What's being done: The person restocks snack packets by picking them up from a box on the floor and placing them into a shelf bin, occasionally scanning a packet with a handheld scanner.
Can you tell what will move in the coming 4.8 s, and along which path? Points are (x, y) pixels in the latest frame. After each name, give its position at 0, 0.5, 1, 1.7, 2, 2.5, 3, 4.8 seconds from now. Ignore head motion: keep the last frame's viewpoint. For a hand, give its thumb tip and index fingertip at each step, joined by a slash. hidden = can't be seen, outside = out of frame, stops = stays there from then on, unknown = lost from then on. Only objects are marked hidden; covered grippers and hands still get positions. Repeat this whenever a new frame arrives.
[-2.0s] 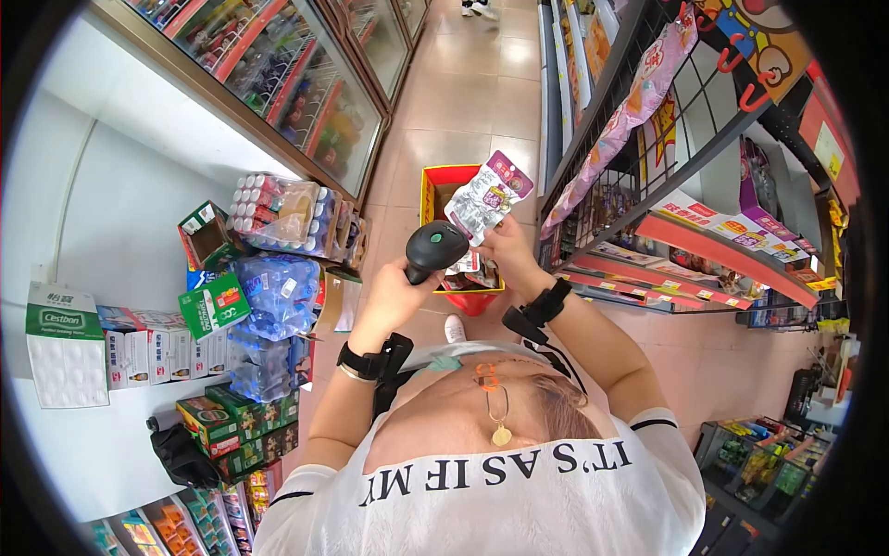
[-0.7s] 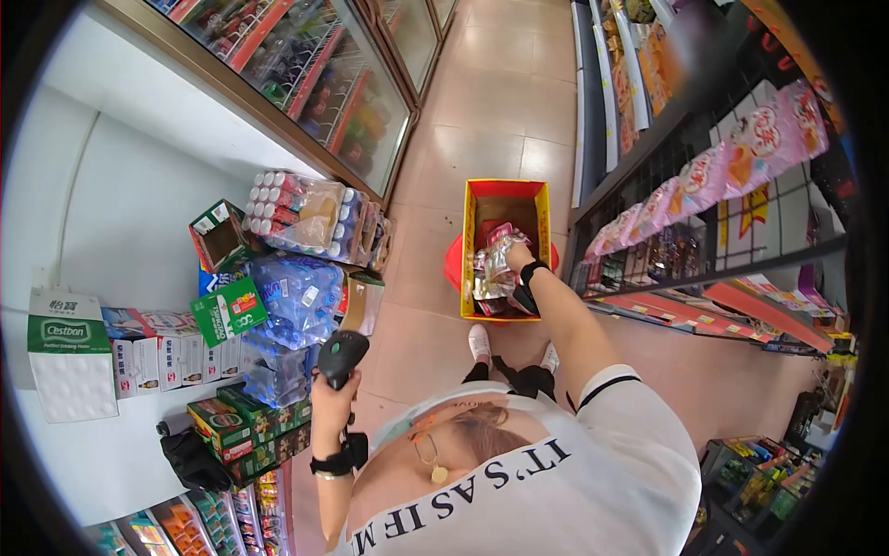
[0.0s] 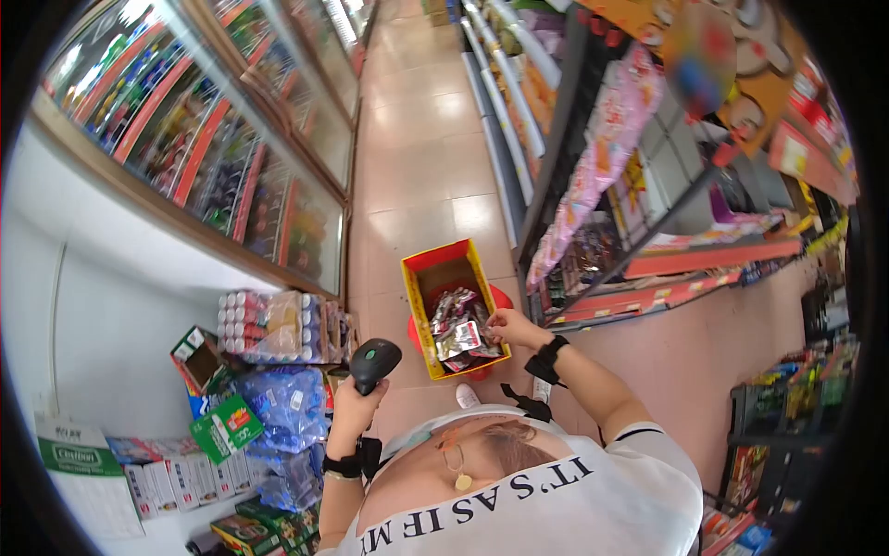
black handheld barcode scanner: (372, 363) (545, 322) (580, 321) (579, 328) (603, 322) (617, 334) (578, 353) (341, 439)
purple and silver snack packet: hidden hidden hidden (776, 188) (778, 257) (662, 307) (599, 310) (464, 306)
left hand: (385, 383)/(378, 385) (545, 354)/(537, 339) (584, 348)/(577, 337) (583, 357)/(580, 342) (604, 353)/(601, 339) (615, 364)/(605, 349) (582, 383)/(571, 368) (358, 457)/(353, 456)
right hand: (490, 331)/(488, 327) (761, 249)/(757, 240) (741, 196)/(742, 188) (787, 204)/(783, 210) (770, 285)/(761, 296) (666, 328)/(659, 339) (607, 332)/(599, 341) (474, 311)/(474, 313)

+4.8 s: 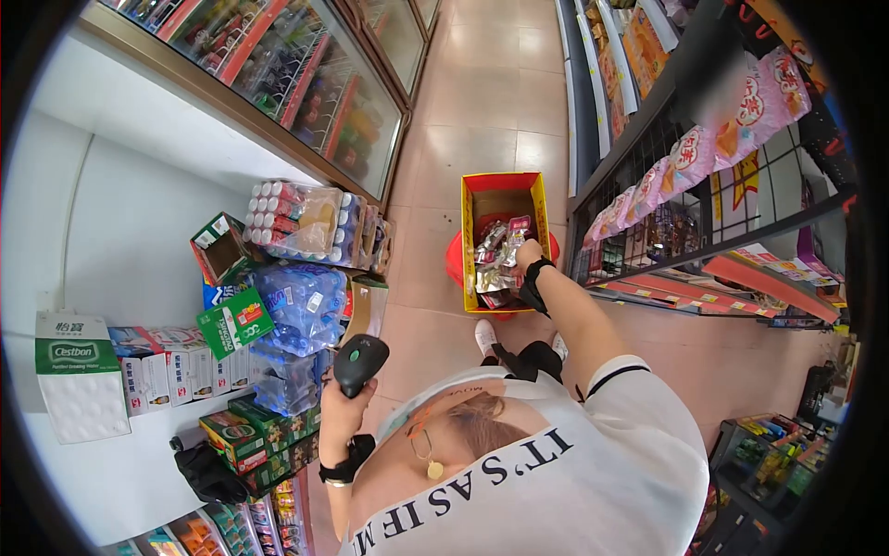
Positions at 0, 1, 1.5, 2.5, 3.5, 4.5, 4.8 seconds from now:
black handheld barcode scanner: (358, 361) (551, 301) (616, 317) (657, 317) (581, 368) (568, 335) (542, 336)
purple and silver snack packet: hidden hidden hidden hidden (617, 279) (612, 323) (602, 275)
left hand: (372, 384)/(367, 383) (543, 336)/(534, 320) (612, 351)/(606, 336) (649, 352)/(645, 338) (594, 394)/(578, 390) (584, 365)/(575, 341) (555, 365)/(542, 355)
right hand: (522, 250)/(522, 252) (695, 299)/(694, 288) (848, 253)/(850, 241) unknown

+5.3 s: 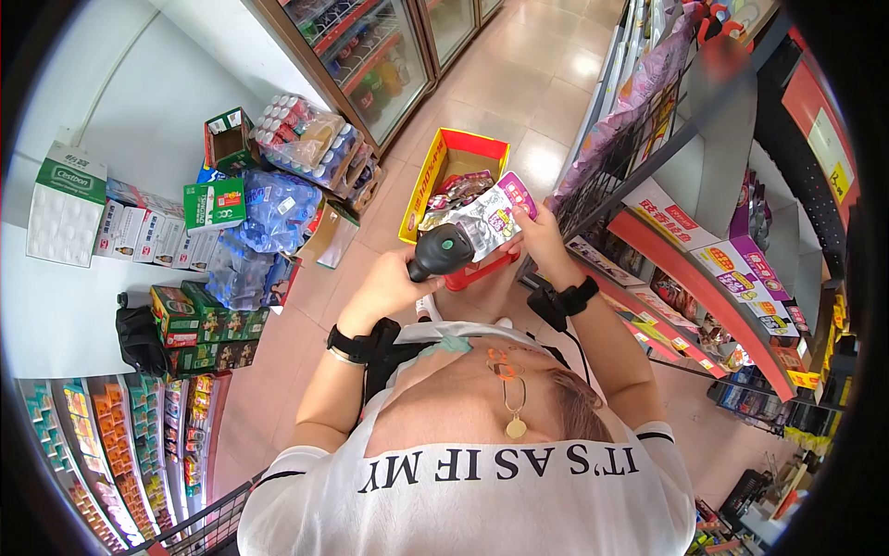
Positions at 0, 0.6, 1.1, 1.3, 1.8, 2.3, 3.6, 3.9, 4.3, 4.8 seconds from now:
black handheld barcode scanner: (442, 250) (443, 256) (353, 235) (318, 228) (280, 232) (376, 195) (560, 269) (573, 279) (606, 300) (609, 298)
purple and silver snack packet: (489, 215) (493, 216) (469, 215) (466, 201) (456, 200) hidden hidden hidden hidden hidden
purple and silver snack packet: hidden hidden hidden hidden hidden hidden (799, 232) (822, 295) (725, 370) (670, 333)
left hand: (440, 286)/(432, 266) (439, 290)/(433, 272) (355, 260)/(346, 255) (320, 250)/(312, 248) (282, 250)/(275, 252) (367, 219)/(364, 210) (542, 294)/(543, 280) (553, 302)/(556, 286) (585, 324)/(592, 303) (587, 320)/(597, 298)
right hand: (513, 205)/(507, 206) (516, 207)/(507, 208) (488, 215)/(483, 213) (476, 202)/(475, 203) (458, 214)/(458, 213) (493, 221)/(493, 219) (786, 252)/(781, 263) (818, 311)/(829, 298) (725, 405)/(738, 385) (670, 354)/(677, 337)

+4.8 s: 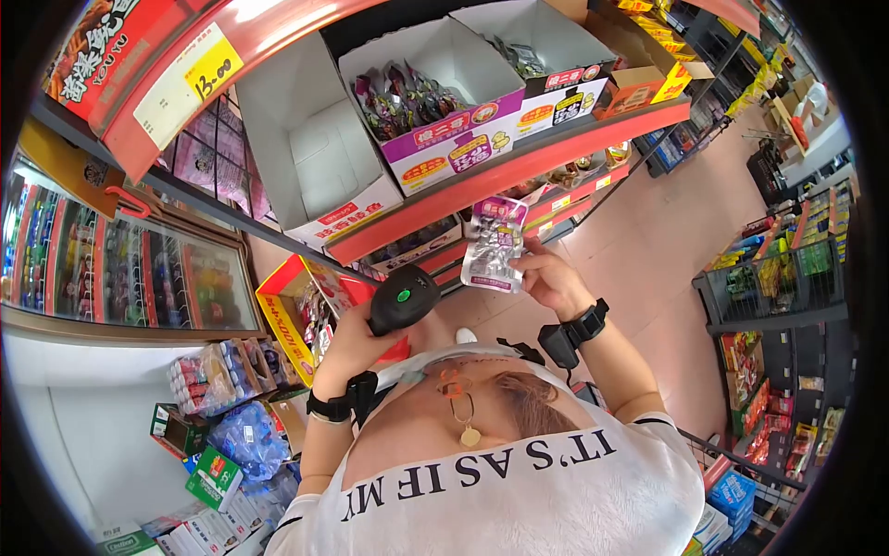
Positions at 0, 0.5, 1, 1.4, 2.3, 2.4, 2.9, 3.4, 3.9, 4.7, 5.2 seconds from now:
black handheld barcode scanner: (403, 300) (399, 297) (397, 305) (385, 319) (252, 417) (243, 425) (243, 456) (246, 403) (290, 365) (312, 362) (320, 353)
purple and silver snack packet: (495, 245) (478, 243) (448, 251) (426, 261) (336, 340) (329, 331) (322, 322) hidden hidden hidden hidden
purple and silver snack packet: hidden hidden hidden hidden hidden hidden hidden hidden hidden (452, 60) (516, 118)
left hand: (403, 335)/(396, 310) (397, 330)/(390, 310) (397, 335)/(387, 315) (387, 349)/(376, 331) (264, 432)/(260, 428) (254, 438)/(252, 436) (253, 466)/(252, 467) (254, 422)/(252, 418) (295, 391)/(291, 379) (323, 387)/(318, 377) (330, 380)/(325, 368)
right hand: (512, 257)/(508, 235) (481, 263)/(476, 255) (450, 267)/(446, 262) (430, 280)/(427, 275) (338, 346)/(335, 344) (333, 338)/(331, 333) (327, 323)/(331, 324) (328, 328)/(327, 322) (398, 106)/(401, 95) (491, 47)/(486, 7) (550, 157)/(550, 128)

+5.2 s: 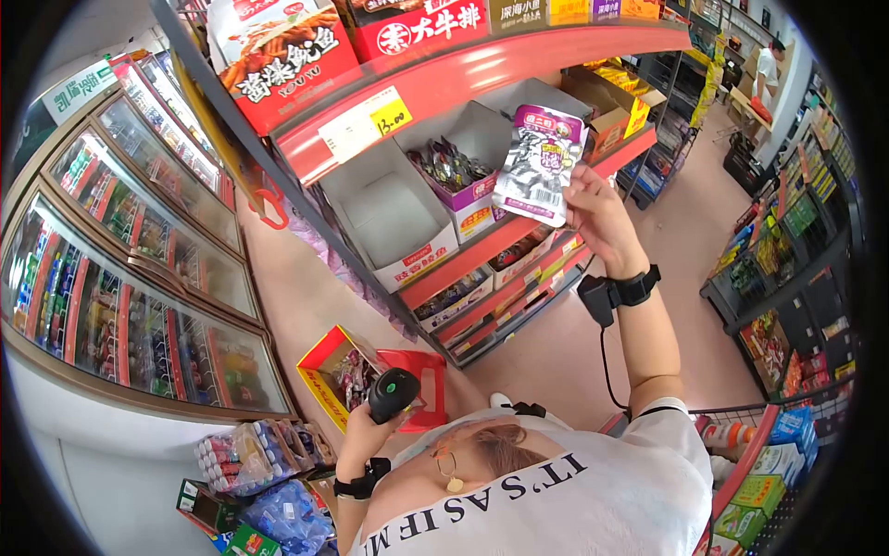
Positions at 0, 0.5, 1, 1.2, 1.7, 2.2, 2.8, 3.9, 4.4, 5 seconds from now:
black handheld barcode scanner: (392, 393) (385, 393) (366, 411) (352, 419) (322, 437) (305, 448) (295, 452) (299, 456) (286, 488) (287, 492)
purple and silver snack packet: (539, 165) (452, 317) (398, 346) (381, 353) (345, 371) (327, 384) (321, 389) (335, 395) (362, 402) (363, 392)
left hand: (404, 417)/(396, 408) (397, 419)/(390, 397) (379, 435)/(369, 413) (365, 442)/(354, 423) (330, 460)/(323, 445) (312, 470)/(307, 458) (303, 473)/(298, 461) (307, 477)/(301, 469) (298, 503)/(294, 498) (300, 506)/(297, 504)
right hand: (566, 187)/(562, 169) (468, 344)/(458, 315) (414, 366)/(406, 343) (398, 372)/(389, 349) (358, 387)/(353, 365) (342, 398)/(335, 378) (336, 404)/(331, 387) (351, 409)/(346, 393) (374, 396)/(372, 388) (377, 395)/(379, 389)

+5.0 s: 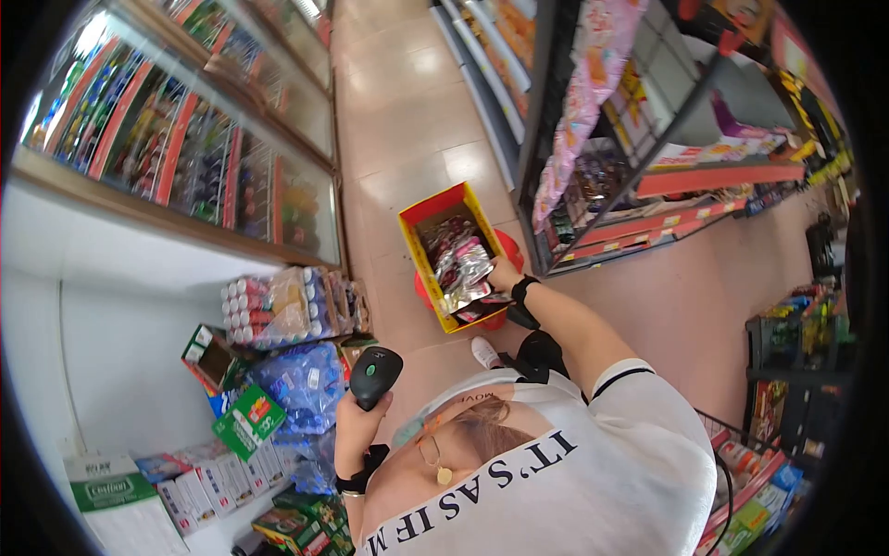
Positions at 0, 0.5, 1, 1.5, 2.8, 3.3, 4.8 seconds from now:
black handheld barcode scanner: (374, 375) (509, 293) (568, 285) (572, 291) (580, 287) (604, 287) (453, 334)
purple and silver snack packet: hidden hidden hidden (699, 83) (754, 236) (691, 240) (533, 269)
left hand: (388, 397)/(380, 392) (512, 327)/(502, 306) (574, 318)/(561, 298) (582, 319)/(567, 306) (589, 319)/(578, 301) (611, 322)/(604, 294) (466, 361)/(455, 360)
right hand: (486, 275)/(488, 269) (635, 242)/(631, 234) (765, 110)/(764, 98) (713, 93)/(708, 92) (758, 205)/(755, 207) (691, 205)/(685, 213) (538, 254)/(532, 252)

